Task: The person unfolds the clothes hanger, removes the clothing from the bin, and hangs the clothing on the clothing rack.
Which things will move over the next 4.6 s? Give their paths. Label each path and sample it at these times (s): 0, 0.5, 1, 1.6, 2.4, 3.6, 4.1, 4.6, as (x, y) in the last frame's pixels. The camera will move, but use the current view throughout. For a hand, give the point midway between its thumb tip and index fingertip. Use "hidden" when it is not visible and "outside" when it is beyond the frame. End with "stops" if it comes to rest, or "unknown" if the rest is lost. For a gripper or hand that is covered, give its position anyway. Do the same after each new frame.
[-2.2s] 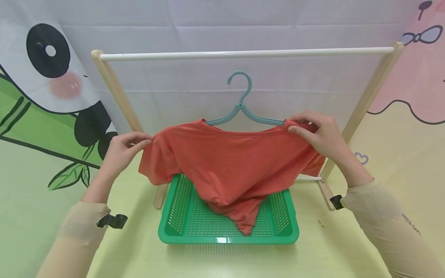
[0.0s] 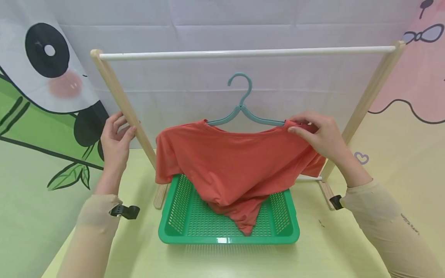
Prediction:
red T-shirt: (235, 164) (235, 161) (238, 155) (239, 149) (244, 152) (246, 151) (251, 152) (246, 155)
teal clothes hanger: (241, 107) (239, 100) (240, 88) (242, 76) (242, 81) (251, 79) stops
right hand: (282, 128) (281, 123) (284, 114) (286, 105) (280, 110) (284, 112) (277, 112) (239, 135)

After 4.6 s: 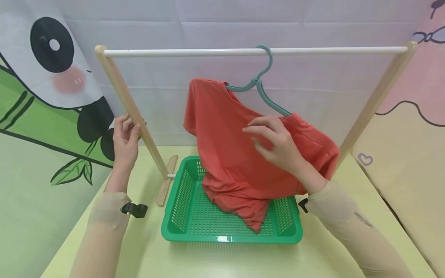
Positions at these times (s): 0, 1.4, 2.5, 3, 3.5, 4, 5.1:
red T-shirt: (249, 154) (256, 154) (261, 141) (269, 131) (274, 131) (273, 133) (268, 135)
right hand: (243, 134) (214, 202) (225, 164) (231, 133) (233, 119) (228, 129) (226, 147)

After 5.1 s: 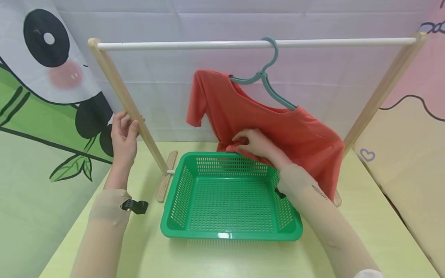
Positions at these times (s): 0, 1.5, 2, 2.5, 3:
red T-shirt: (270, 131) (282, 127) (283, 128) (287, 132) (286, 134)
teal clothes hanger: (263, 73) (281, 73) stops
right hand: (227, 144) (272, 153) (273, 155) (277, 164) (273, 161)

